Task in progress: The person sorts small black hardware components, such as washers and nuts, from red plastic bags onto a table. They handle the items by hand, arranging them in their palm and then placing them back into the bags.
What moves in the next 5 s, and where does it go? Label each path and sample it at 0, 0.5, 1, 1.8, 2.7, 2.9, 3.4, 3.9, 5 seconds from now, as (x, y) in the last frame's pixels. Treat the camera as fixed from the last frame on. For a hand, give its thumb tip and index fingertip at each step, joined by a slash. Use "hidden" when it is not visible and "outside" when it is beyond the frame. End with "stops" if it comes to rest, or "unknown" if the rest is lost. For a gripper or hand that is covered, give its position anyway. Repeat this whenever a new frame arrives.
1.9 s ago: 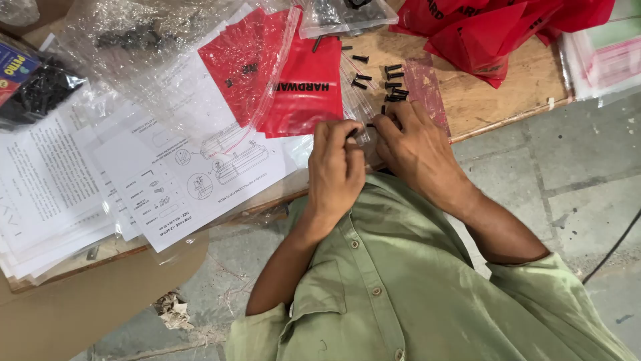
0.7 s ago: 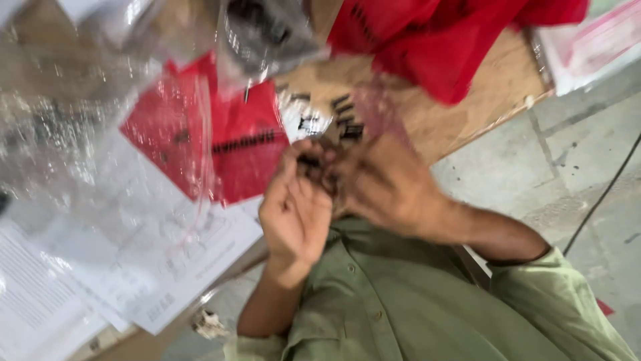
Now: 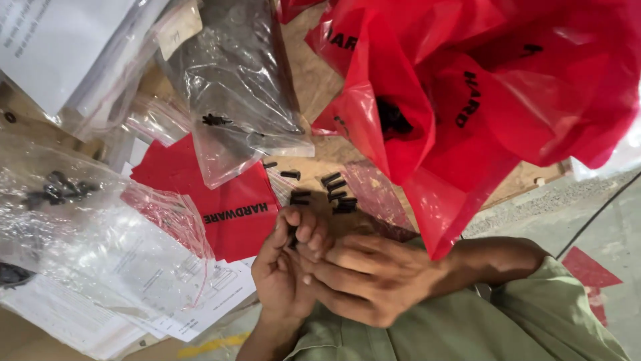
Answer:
bunch of black bolts: (291, 235) (281, 240) (285, 239) (289, 282) (300, 255) (302, 254) (301, 259) (300, 255) (303, 249)
left hand: (276, 223)/(293, 224) (269, 234)/(281, 226) (272, 236)/(285, 223) (276, 274)/(288, 266) (277, 240)/(292, 232) (279, 238)/(296, 234) (278, 243)/(295, 244) (276, 239)/(292, 239) (278, 233)/(294, 233)
right hand: (338, 293)/(321, 277) (371, 235)/(341, 206) (375, 238)/(347, 209) (358, 226)/(310, 204) (307, 260)/(290, 247) (288, 252)/(255, 243) (286, 197)/(270, 194) (291, 186)/(282, 178) (304, 210)/(278, 202)

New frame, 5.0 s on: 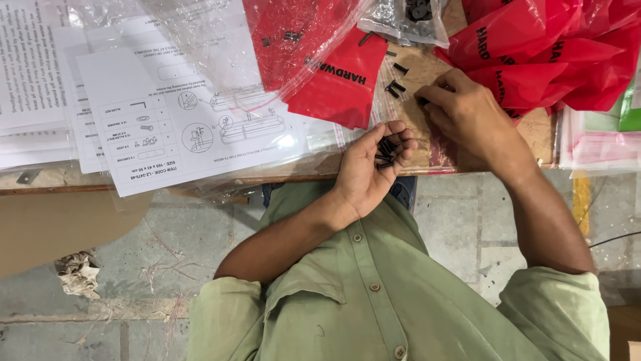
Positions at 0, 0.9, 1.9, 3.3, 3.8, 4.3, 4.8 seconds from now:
bunch of black bolts: (387, 150) (385, 154) (385, 141) (468, 139) (461, 146) (452, 144) (444, 149)
red plastic hardware bag: (340, 76) (340, 76) (340, 76) (374, 88) (402, 88) (408, 109) (424, 99)
left hand: (379, 126)/(399, 129) (379, 133)/(395, 133) (374, 120)/(389, 119) (341, 102)/(350, 90) (396, 107)/(408, 88) (403, 122)/(394, 113) (417, 124)/(391, 122)
right hand: (430, 112)/(422, 93) (391, 99)/(395, 61) (401, 133)/(402, 116) (491, 117)/(474, 113) (476, 124)/(459, 122) (466, 126)/(447, 125) (455, 128)/(436, 129)

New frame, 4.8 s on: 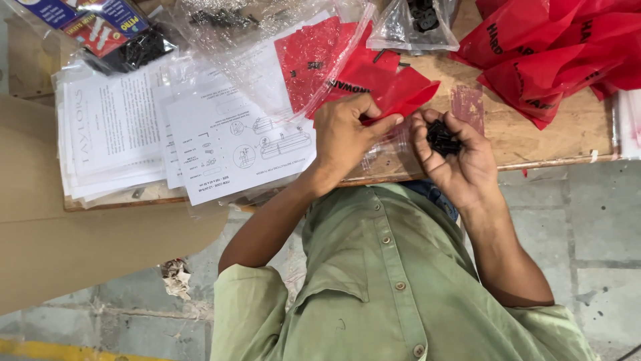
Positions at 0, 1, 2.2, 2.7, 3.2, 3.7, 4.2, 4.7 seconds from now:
bunch of black bolts: (443, 138) (462, 165) hidden hidden hidden hidden hidden hidden
red plastic hardware bag: (401, 93) (410, 106) (433, 99) (403, 96) (416, 98) (413, 100) (410, 97) (379, 87)
small thin black hardware piece: (405, 64) (405, 64) (405, 64) (405, 64) (412, 43) hidden hidden hidden
left hand: (399, 117)/(374, 119) (412, 145)/(406, 144) (436, 119)/(429, 115) (387, 93)/(382, 95) (390, 115)/(384, 114) (394, 109)/(388, 109) (400, 105)/(393, 105) (355, 63)/(358, 67)
right hand: (451, 116)/(431, 119) (474, 144)/(455, 146) (475, 63)/(418, 75) (435, 60)/(390, 84) (433, 48)/(421, 32) (440, 39)/(443, 28) (427, 133)/(424, 112) (418, 77)/(425, 51)

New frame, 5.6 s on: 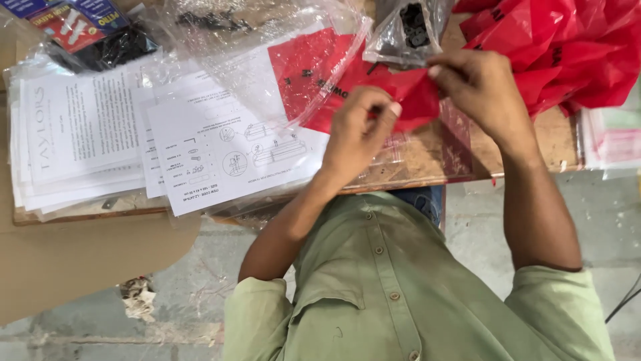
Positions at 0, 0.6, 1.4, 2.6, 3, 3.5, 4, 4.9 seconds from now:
red plastic hardware bag: (409, 98) (382, 116) (391, 119) (396, 113) (400, 108) stops
bunch of black washers: hidden hidden hidden hidden (415, 24) (357, 169) (354, 165) (358, 171)
left hand: (393, 107)/(387, 105) (371, 132)/(369, 121) (380, 137)/(377, 126) (384, 139)/(382, 125) (385, 133)/(382, 120) (345, 133)/(378, 122) (336, 134)/(373, 117) (339, 140)/(374, 114)
right hand: (437, 67)/(430, 58) (398, 45)/(396, 26) (413, 38)/(419, 42) (400, 30)/(396, 25) (419, 18)/(413, 15) (372, 163)/(348, 141) (377, 154)/(363, 140) (382, 175)/(366, 153)

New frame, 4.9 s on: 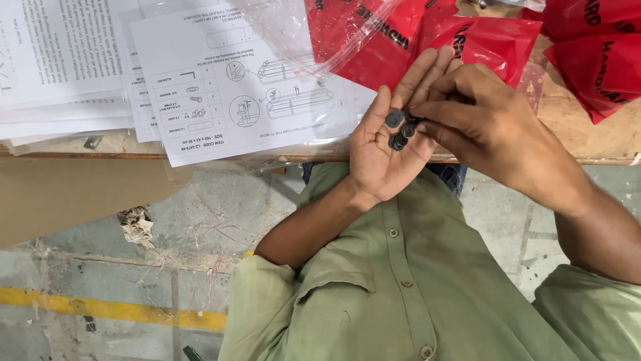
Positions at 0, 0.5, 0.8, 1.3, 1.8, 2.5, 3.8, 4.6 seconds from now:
bunch of black washers: (402, 128) (402, 132) (400, 130) (400, 132) (400, 132) (400, 135) (411, 129) (411, 142)
left hand: (383, 84)/(434, 51) (387, 89)/(433, 62) (384, 88)/(433, 56) (381, 88)/(431, 57) (382, 90)/(433, 62) (383, 92)/(432, 62) (386, 92)/(437, 67) (387, 99)/(433, 92)
right hand: (433, 138)/(418, 107) (462, 87)/(444, 59) (463, 96)/(460, 77) (441, 130)/(433, 98) (440, 120)/(437, 96) (427, 130)/(420, 98) (437, 138)/(432, 112) (427, 141)/(411, 119)

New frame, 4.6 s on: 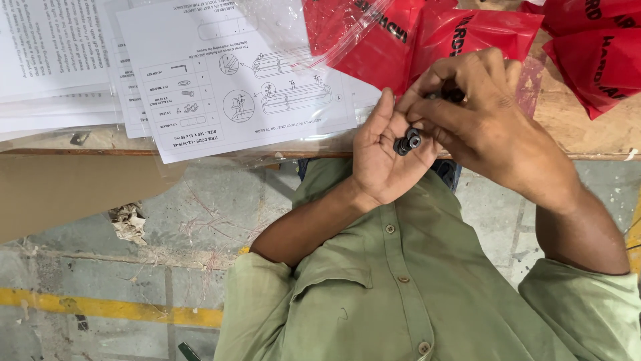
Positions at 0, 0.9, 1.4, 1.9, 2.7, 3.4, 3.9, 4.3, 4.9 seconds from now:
bunch of black washers: (411, 136) (419, 124) (421, 120) (420, 122) (413, 129) (409, 136) (405, 144) (416, 119) (420, 118)
left hand: (386, 91)/(434, 84) (382, 87)/(442, 62) (380, 85)/(441, 59) (379, 87)/(440, 60) (378, 88)/(439, 59) (378, 89)/(439, 60) (380, 88)/(440, 63) (378, 86)/(437, 56) (376, 85)/(437, 53)
right hand: (427, 136)/(411, 113) (448, 156)/(415, 130) (446, 153)/(439, 133) (444, 151)/(436, 125) (419, 156)/(416, 124) (415, 151)/(411, 124) (412, 145)/(409, 120) (421, 160)/(410, 130) (416, 166)/(418, 143)

